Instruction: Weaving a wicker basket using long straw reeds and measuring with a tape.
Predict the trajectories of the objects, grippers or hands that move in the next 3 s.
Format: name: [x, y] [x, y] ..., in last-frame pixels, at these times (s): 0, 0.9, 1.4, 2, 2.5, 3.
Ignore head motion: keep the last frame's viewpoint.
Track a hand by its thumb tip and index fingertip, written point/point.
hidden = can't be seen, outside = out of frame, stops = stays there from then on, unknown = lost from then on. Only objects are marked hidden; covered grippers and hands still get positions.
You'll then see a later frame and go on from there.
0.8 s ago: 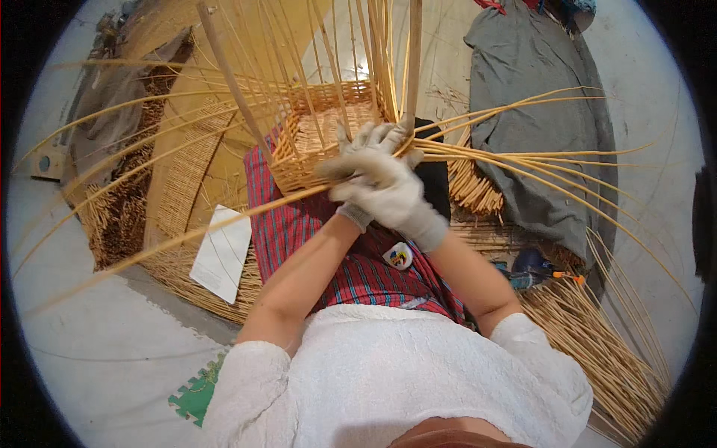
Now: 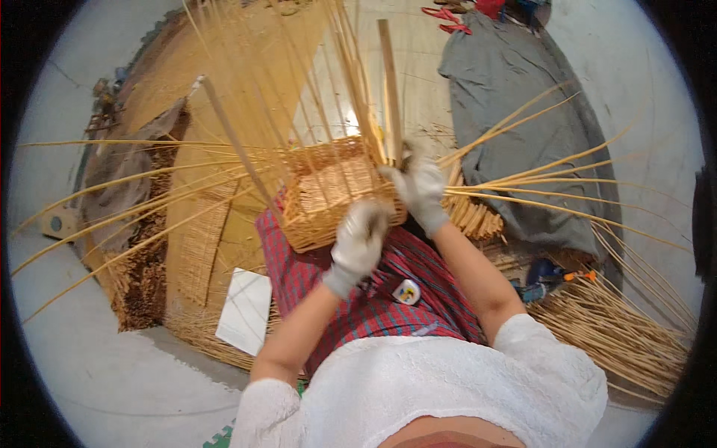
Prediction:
blue and white tape measure: [407, 292] [412, 19] [420, 19] [408, 29] [405, 22] [385, 156]
left hand: [384, 222]/[386, 209] [197, 85]/[199, 81] [207, 85]/[218, 76] [220, 81]/[229, 72] [212, 86]/[220, 80] [241, 138]/[260, 155]
right hand: [392, 172]/[410, 153] [388, 23]/[403, 20] [398, 25]/[411, 21] [417, 34]/[372, 22] [410, 18]/[371, 15] [370, 117]/[363, 121]

